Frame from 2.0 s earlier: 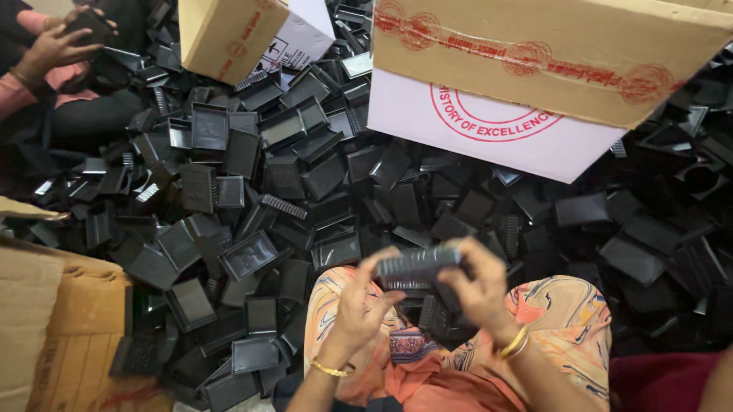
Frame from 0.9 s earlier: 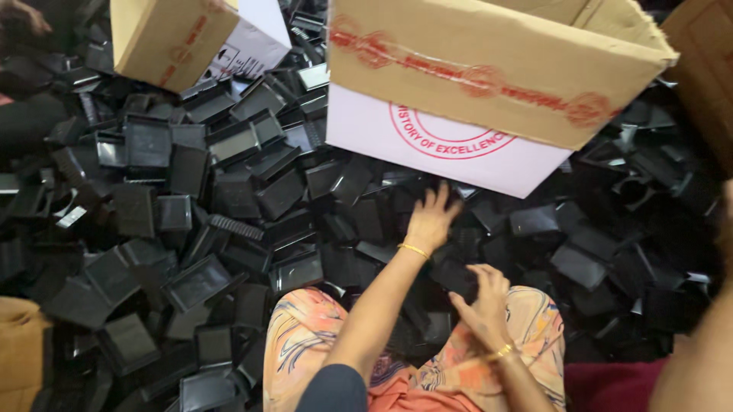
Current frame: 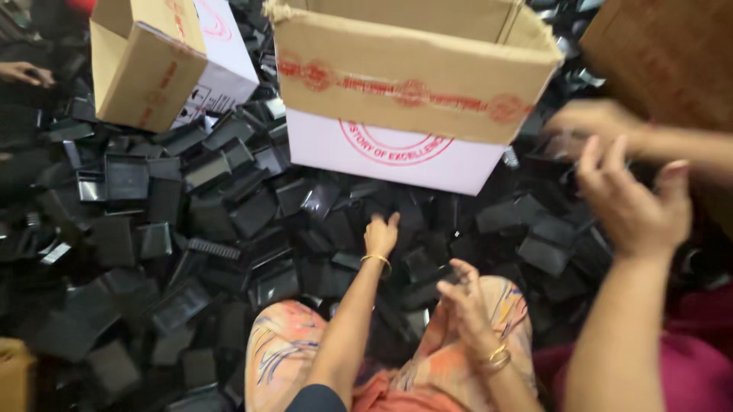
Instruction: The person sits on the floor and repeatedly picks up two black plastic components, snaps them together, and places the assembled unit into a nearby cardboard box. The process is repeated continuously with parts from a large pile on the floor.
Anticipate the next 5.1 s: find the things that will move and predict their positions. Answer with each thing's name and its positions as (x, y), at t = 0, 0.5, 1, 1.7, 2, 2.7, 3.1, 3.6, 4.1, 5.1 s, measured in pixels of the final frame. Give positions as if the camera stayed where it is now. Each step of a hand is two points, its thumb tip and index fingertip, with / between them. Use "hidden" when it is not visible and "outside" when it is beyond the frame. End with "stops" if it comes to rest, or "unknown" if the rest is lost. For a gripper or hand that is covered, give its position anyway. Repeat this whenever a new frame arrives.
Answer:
black plastic case half: (451, 276) (427, 288) (416, 306) (410, 330) (395, 329) (431, 126) hidden hidden hidden hidden
black plastic case half: (379, 213) (414, 281) (398, 315) (398, 319) (392, 336) (425, 131) hidden hidden hidden hidden
left hand: (398, 211)/(382, 216) (410, 306)/(396, 290) (400, 350)/(400, 323) (405, 380)/(388, 345) (383, 357)/(364, 324) (243, 351)/(216, 334) (290, 385)/(294, 364) (300, 340)/(312, 324) (262, 280)/(280, 265) (326, 284)/(313, 267)
right hand: (444, 286)/(453, 262) (435, 298)/(436, 269) (422, 337)/(421, 277) (429, 320)/(419, 282) (414, 343)/(415, 300) (467, 163)/(489, 168) (366, 246)/(367, 229) (422, 329)/(421, 316) (404, 328)/(403, 315) (418, 304)/(409, 284)

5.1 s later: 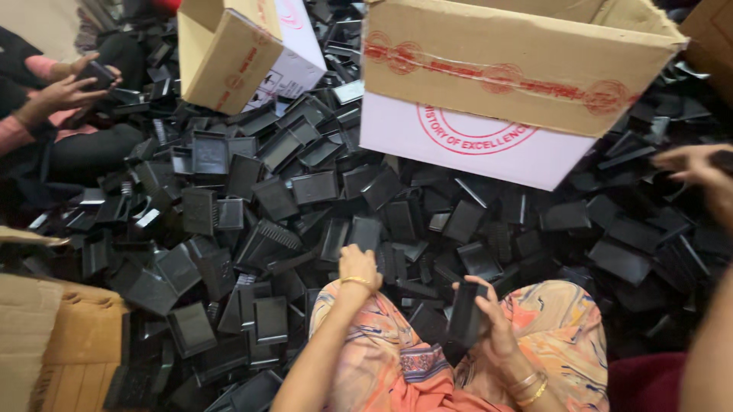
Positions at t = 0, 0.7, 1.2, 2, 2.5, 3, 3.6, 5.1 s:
black plastic case half: (466, 312) (443, 300) (423, 296) hidden hidden hidden hidden hidden
black plastic case half: (364, 237) (431, 302) (419, 301) hidden hidden hidden hidden hidden
black plastic case half: (333, 239) (333, 239) (333, 239) (376, 234) (410, 304) (424, 315) (416, 303) (430, 240)
black plastic case half: hidden hidden hidden (446, 285) (423, 324) (441, 311) (435, 300) (434, 245)
left hand: (380, 271)/(368, 254) (425, 340)/(431, 306) (407, 313)/(399, 278) (394, 241)/(375, 224) (402, 308)/(388, 297) (431, 355)/(428, 313) (418, 339)/(418, 297) (385, 283)/(374, 250)
right hand: (479, 299)/(468, 279) (457, 332)/(464, 265) (449, 297)/(441, 273) (456, 297)/(452, 282) (446, 346)/(444, 328) (437, 342)/(441, 265) (433, 340)/(441, 265) (466, 256)/(460, 234)

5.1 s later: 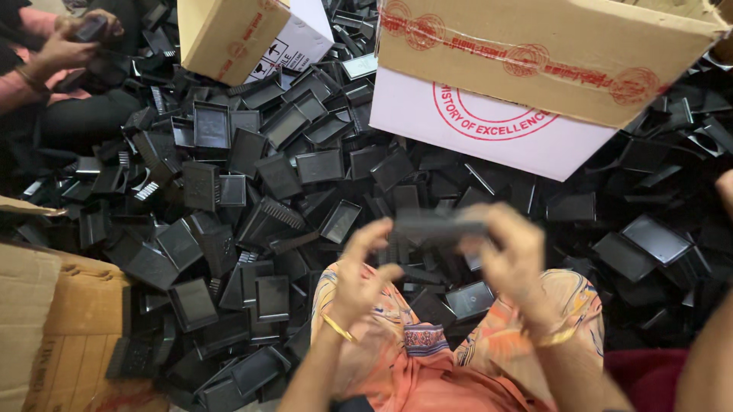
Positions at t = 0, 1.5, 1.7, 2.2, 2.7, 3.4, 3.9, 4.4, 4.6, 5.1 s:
black plastic case half: hidden (293, 250) (344, 256) (384, 275) (384, 260) hidden hidden hidden hidden hidden
black plastic case half: hidden (352, 234) (374, 250) (397, 263) (388, 255) hidden hidden hidden hidden hidden
black plastic case half: hidden (326, 212) (326, 212) (326, 212) (326, 212) (331, 205) (332, 218) (332, 285) (337, 286) (346, 288)
left hand: (391, 266)/(382, 233) (283, 270)/(276, 255) (351, 280)/(332, 247) (388, 312)/(382, 267) (375, 280)/(366, 256) (338, 219)/(324, 201) (343, 233)/(318, 196) (339, 301)/(317, 284) (343, 306)/(321, 289) (359, 305)/(334, 282)
right hand: (475, 242)/(470, 221) (351, 249)/(357, 231) (380, 272)/(384, 218) (410, 286)/(420, 215) (414, 263)/(406, 234) (451, 197)/(445, 184) (446, 205)/(446, 185) (424, 226)/(425, 206) (413, 232)/(414, 217) (341, 248)/(344, 227)

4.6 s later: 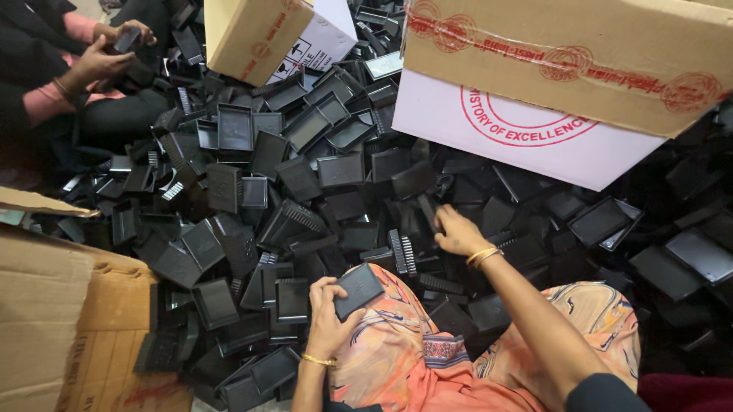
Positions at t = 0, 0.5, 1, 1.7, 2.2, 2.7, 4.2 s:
black plastic case half: (356, 291) (366, 294) (336, 285) (398, 293) (414, 255) hidden hidden
black plastic case half: hidden (357, 237) (377, 242) (411, 272) (418, 248) hidden hidden
black plastic case half: hidden hidden hidden hidden hidden (318, 256) (433, 294)
black plastic case half: hidden hidden hidden hidden hidden (407, 253) (445, 286)
left hand: (362, 311)/(341, 293) (378, 311)/(353, 287) (350, 300)/(326, 274) (416, 329)/(396, 276) (378, 288)/(371, 267) (335, 271)/(312, 247) (430, 327)/(426, 292)
right hand: (435, 236)/(436, 221) (361, 250)/(364, 229) (391, 261)/(388, 221) (422, 303)/(437, 231) (449, 249)/(453, 229) (402, 245)/(397, 225) (441, 299)/(441, 238)

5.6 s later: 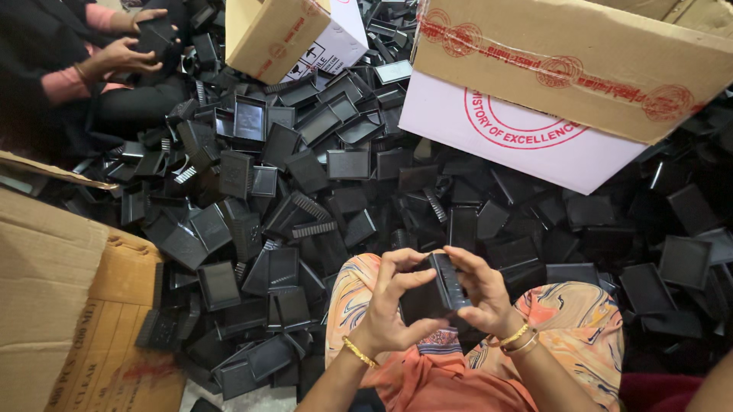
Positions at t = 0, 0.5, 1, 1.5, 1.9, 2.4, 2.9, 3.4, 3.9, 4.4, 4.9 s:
black plastic case half: (423, 292) (437, 269) hidden hidden hidden hidden hidden hidden hidden hidden hidden
black plastic case half: (448, 283) (440, 264) hidden hidden hidden hidden hidden hidden hidden hidden hidden
black plastic case half: hidden hidden hidden (381, 288) (400, 263) (403, 261) (407, 260) hidden hidden hidden hidden
black plastic case half: hidden hidden hidden (415, 223) (414, 254) (414, 248) (409, 252) hidden hidden hidden hidden
black plastic case half: hidden hidden hidden hidden hidden hidden hidden (404, 252) (398, 248) (364, 292) (366, 282)
left hand: (447, 326)/(432, 272) (418, 284)/(408, 260) (426, 323)/(429, 288) (379, 317)/(371, 277) (411, 286)/(391, 240) (421, 290)/(403, 250) (402, 275)/(391, 251) (381, 261)/(376, 249) (414, 286)/(413, 275) (365, 284)/(361, 261) (378, 296)/(358, 269)
right hand: (464, 314)/(452, 248) (472, 266)/(460, 232) (565, 88)/(674, 36) (419, 245)/(400, 210) (415, 279)/(405, 237) (419, 283)/(417, 227) (426, 263)/(414, 236) (479, 157)/(487, 143) (410, 251)/(418, 237) (445, 247)/(445, 227) (399, 268)/(435, 245)

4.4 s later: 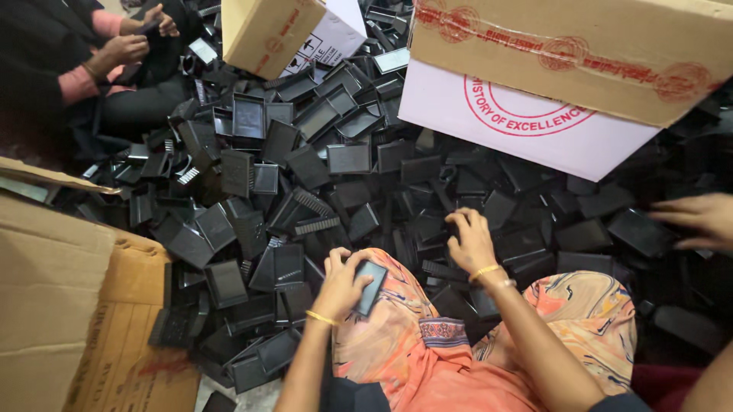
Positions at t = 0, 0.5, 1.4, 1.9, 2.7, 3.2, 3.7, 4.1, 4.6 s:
black plastic case half: (368, 287) (368, 278) (402, 282) (413, 257) hidden hidden hidden hidden hidden
black plastic case half: hidden (422, 241) (422, 273) (418, 265) hidden hidden hidden hidden hidden
black plastic case half: hidden hidden hidden hidden (309, 233) (369, 283) (375, 281) (374, 278) (361, 272)
black plastic case: hidden hidden hidden hidden hidden hidden hidden (416, 197) (418, 249)
left hand: (369, 279)/(364, 255) (381, 290)/(361, 265) (409, 310)/(408, 273) (397, 283)/(388, 254) (326, 237)/(317, 219) (368, 289)/(360, 263) (391, 299)/(372, 268) (393, 297)/(372, 267) (422, 285)/(415, 242)
right hand: (450, 239)/(450, 218) (404, 261)/(440, 237) (425, 308)/(418, 237) (429, 258)/(427, 228) (398, 231)/(418, 230) (415, 248)/(420, 240) (441, 220)/(428, 202) (415, 220)/(396, 193) (435, 271)/(436, 212)

